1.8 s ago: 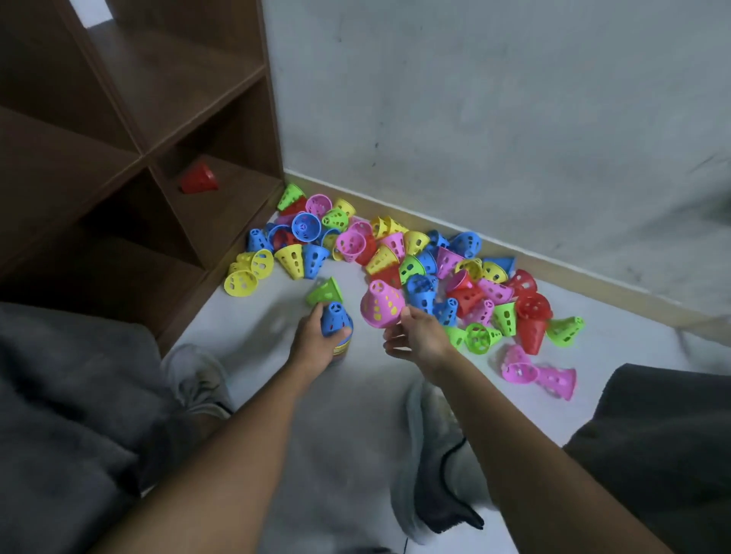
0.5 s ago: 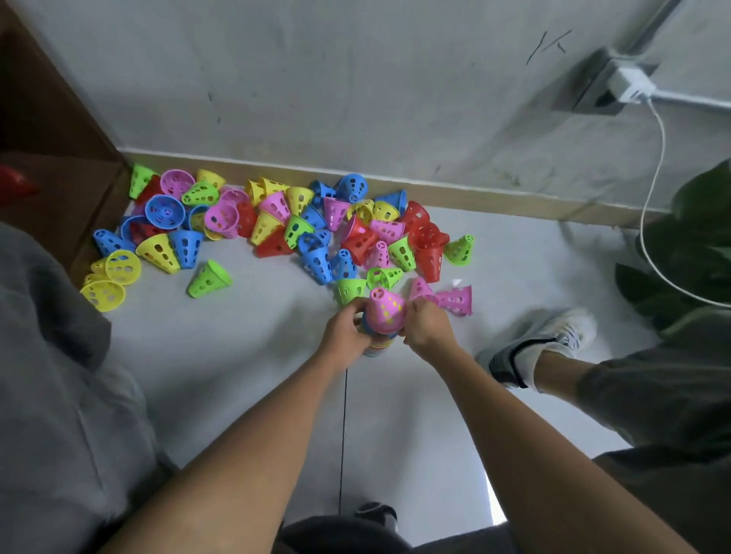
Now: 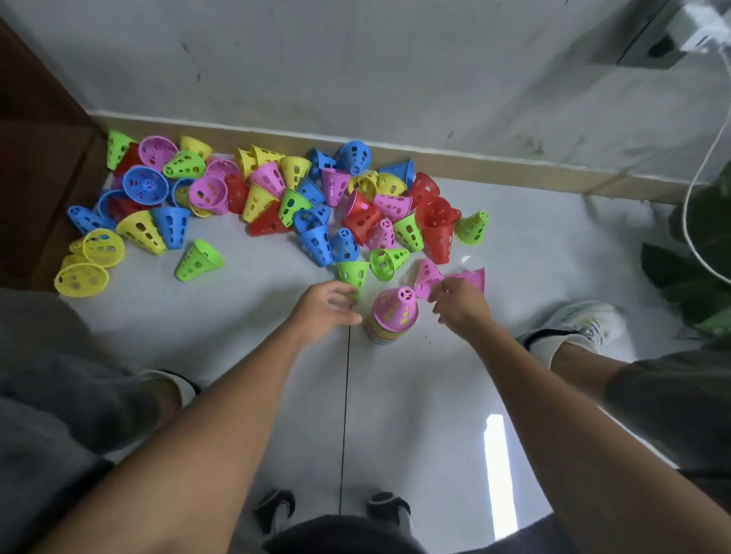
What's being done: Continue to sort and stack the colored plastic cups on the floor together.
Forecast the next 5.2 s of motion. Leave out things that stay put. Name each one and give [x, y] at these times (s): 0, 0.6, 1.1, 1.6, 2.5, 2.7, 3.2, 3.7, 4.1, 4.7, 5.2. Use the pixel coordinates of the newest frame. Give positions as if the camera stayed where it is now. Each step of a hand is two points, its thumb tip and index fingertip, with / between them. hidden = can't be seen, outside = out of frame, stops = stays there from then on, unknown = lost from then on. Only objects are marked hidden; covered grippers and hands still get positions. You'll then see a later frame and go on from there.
green perforated cup: [353, 275] [357, 278] [354, 284] [379, 241] [403, 240] [404, 248] [398, 300] [394, 295] hidden hidden hidden
pink perforated cup: [427, 279] [421, 282] [421, 277] [423, 242] [425, 209] [435, 211] [441, 220] [414, 260] [395, 293] [380, 280] [381, 280]
left hand: [362, 326]/[355, 297] [364, 291]/[360, 266] [353, 271]/[346, 277] [369, 234]/[367, 231] [408, 256]/[387, 211] [408, 267]/[395, 244] [403, 326]/[404, 285] [406, 306]/[398, 266] [405, 321]/[382, 276] [336, 273]/[325, 254] [325, 271]/[320, 250]
right hand: [437, 291]/[430, 299] [417, 287]/[428, 278] [413, 287]/[430, 283] [420, 244]/[432, 251] [433, 209]/[422, 217] [442, 212]/[432, 217] [438, 236]/[422, 234] [415, 281]/[406, 252] [401, 316]/[395, 280] [386, 303]/[388, 268] [410, 296]/[394, 264]

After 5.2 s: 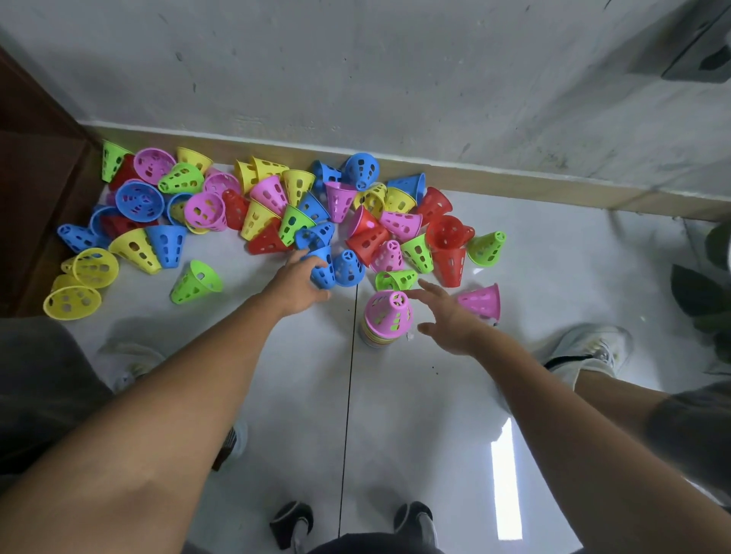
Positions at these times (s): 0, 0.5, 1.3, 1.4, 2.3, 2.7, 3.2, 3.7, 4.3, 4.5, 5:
blue perforated cup: [322, 268] [331, 280] [380, 254] [387, 260] [391, 316] [387, 324] hidden hidden hidden hidden hidden
green perforated cup: [395, 281] [394, 276] [430, 278] [436, 277] [446, 270] [401, 297] [388, 314] stops
blue perforated cup: [348, 267] [348, 267] [348, 267] [348, 267] [348, 267] [348, 267] [348, 267] [354, 278] [344, 299] [357, 270] [392, 285]
pink perforated cup: [481, 303] [481, 303] [481, 303] [481, 303] [481, 303] [481, 303] [481, 303] [480, 303] [460, 296] [458, 270] [474, 230]
left hand: [329, 295]/[324, 270] [338, 295]/[322, 286] [389, 265]/[377, 245] [390, 263]/[384, 252] [405, 305]/[399, 297] [366, 279]/[357, 282] [360, 290]/[354, 255] [358, 294]/[355, 266] [337, 298]/[335, 280] [349, 265]/[345, 252] [388, 268]/[387, 253]
right hand: [420, 326]/[403, 289] [414, 313]/[397, 278] [436, 263]/[436, 284] [440, 259]/[446, 281] [432, 279]/[441, 253] [398, 316]/[394, 280] [407, 334]/[402, 276] [476, 326]/[483, 295] [480, 297]/[475, 292] [480, 283]/[476, 273] [457, 265]/[455, 231]

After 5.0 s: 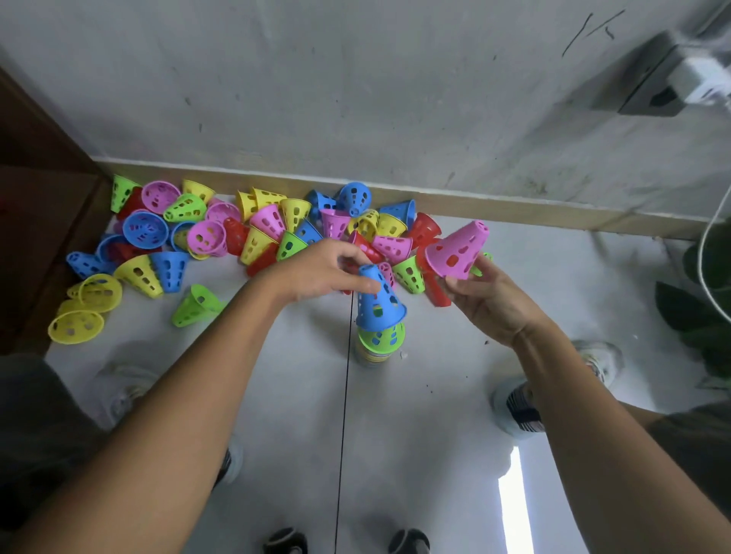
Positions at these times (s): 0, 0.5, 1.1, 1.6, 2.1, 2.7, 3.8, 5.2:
blue perforated cup: [378, 302] [383, 331] hidden hidden hidden hidden hidden hidden
pink perforated cup: [457, 251] [442, 257] [382, 327] [382, 334] [382, 334] [382, 334] hidden hidden
red perforated cup: [357, 268] [357, 268] [357, 268] [357, 268] [359, 252] [352, 232] [385, 325] hidden
red perforated cup: [437, 290] [437, 290] [437, 290] [437, 290] [440, 277] [435, 272] [418, 339] [418, 339]
red perforated cup: [434, 255] [434, 255] [434, 255] [434, 255] [434, 255] [435, 258] [424, 241] [380, 326]
left hand: [377, 288]/[376, 274] [390, 339]/[393, 308] [341, 314]/[334, 279] [355, 298]/[349, 263] [367, 288]/[365, 271] [342, 267]/[333, 252] [377, 350]/[388, 305] [386, 351]/[396, 304]
right hand: [443, 284]/[440, 253] [428, 295]/[420, 260] [385, 355]/[377, 308] [420, 327]/[422, 290] [424, 293]/[442, 264] [429, 284]/[432, 276] [446, 263]/[439, 261] [458, 382]/[465, 370]

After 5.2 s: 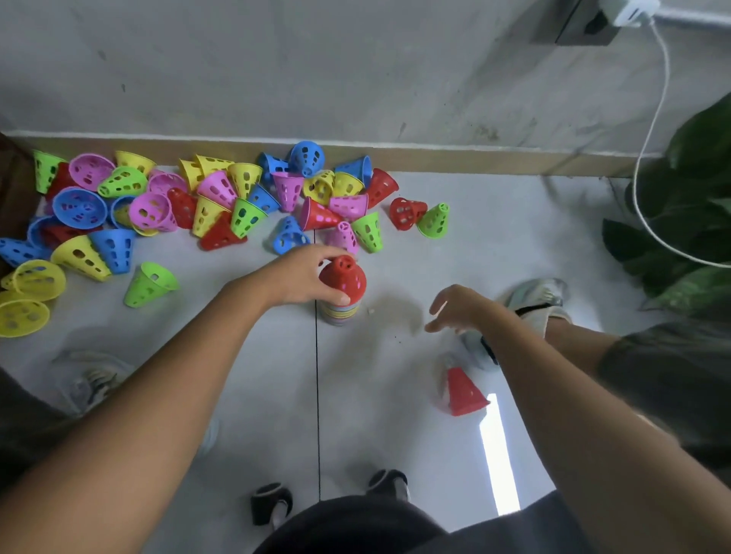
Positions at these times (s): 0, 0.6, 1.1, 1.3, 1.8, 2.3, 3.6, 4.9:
red perforated cup: [464, 393] [497, 410] [498, 429] [497, 428] [404, 254] [346, 280] stops
green perforated cup: [368, 232] [368, 232] [368, 232] [368, 232] [368, 232] [368, 232] [368, 232] [373, 212]
pink perforated cup: [349, 206] [349, 206] [349, 206] [349, 206] [349, 206] [349, 206] [349, 206] [371, 181]
left hand: [350, 303]/[357, 258] [375, 284]/[376, 250] [377, 275]/[373, 255] [373, 284]/[367, 265] [366, 307]/[356, 266] [314, 304]/[306, 275] [331, 236]/[326, 216] [323, 245]/[330, 207]
right hand: [425, 328]/[432, 317] [462, 393]/[482, 379] [487, 419]/[488, 398] [486, 414]/[485, 394] [415, 249]/[434, 222] [344, 279]/[345, 250] [365, 230]/[356, 203] [381, 199]/[381, 197]

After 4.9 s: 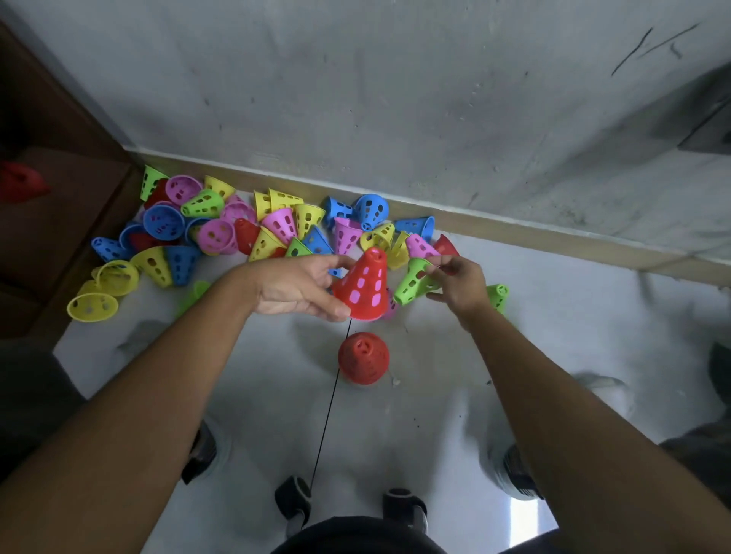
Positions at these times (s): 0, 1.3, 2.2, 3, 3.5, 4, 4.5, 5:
red perforated cup: [363, 286] [360, 360] [360, 360] [360, 360] hidden hidden hidden hidden
green perforated cup: [416, 282] [371, 234] [339, 218] [373, 272] [367, 352] [364, 362] stops
pink perforated cup: [421, 248] [364, 204] [364, 243] hidden hidden hidden hidden hidden
left hand: [344, 324]/[366, 278] [381, 265]/[353, 197] [352, 218]/[357, 216] [342, 278]/[332, 264] [330, 299]/[325, 294] [363, 302]/[359, 292] [384, 304]/[389, 286] [376, 309]/[376, 289]
right hand: [428, 270]/[429, 267] [394, 226]/[384, 223] [378, 229]/[380, 210] [400, 269]/[386, 259] [387, 340]/[378, 331] [418, 316]/[415, 309] [453, 298]/[463, 272] [444, 303]/[464, 278]

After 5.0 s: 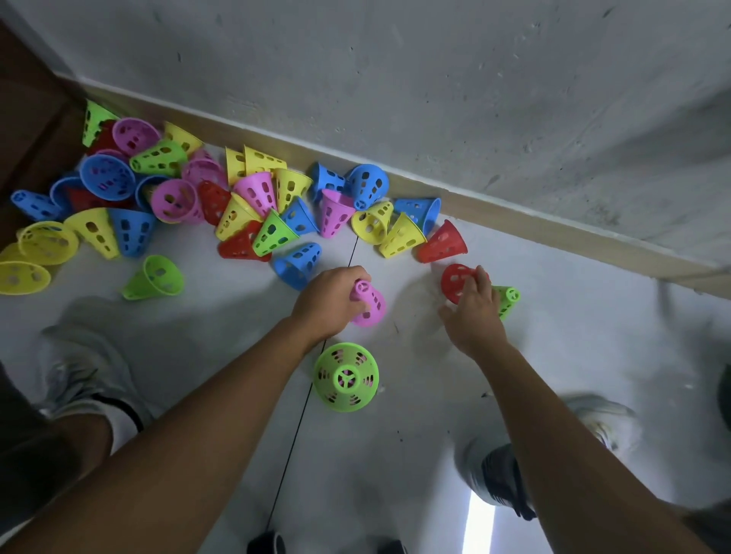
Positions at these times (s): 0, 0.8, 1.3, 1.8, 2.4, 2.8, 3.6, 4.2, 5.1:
pink perforated cup: [367, 304] [345, 310] [331, 409] [337, 404] [327, 427] hidden hidden hidden hidden
red perforated cup: [458, 282] [447, 291] [413, 311] [389, 336] [335, 401] [343, 385] [348, 373] stops
blue perforated cup: [297, 265] [297, 265] [297, 265] [297, 265] [297, 265] [300, 288] [301, 263] [322, 270] [349, 398]
green perforated cup: [505, 299] [505, 299] [505, 299] [505, 299] [505, 299] [505, 299] [490, 306] [477, 309] [467, 278]
left hand: [364, 305]/[366, 282] [345, 284]/[346, 252] [348, 380]/[364, 336] [339, 400]/[357, 345] [317, 336]/[305, 306] [318, 311]/[306, 277] [315, 284]/[308, 270] [350, 269]/[302, 254] [355, 379]/[373, 325]
right hand: [443, 303]/[469, 275] [427, 282]/[477, 248] [414, 298]/[438, 257] [408, 321]/[401, 273] [341, 407]/[336, 347] [371, 411]/[357, 349] [472, 325]/[504, 284] [486, 320]/[490, 294] [483, 271]/[503, 247]

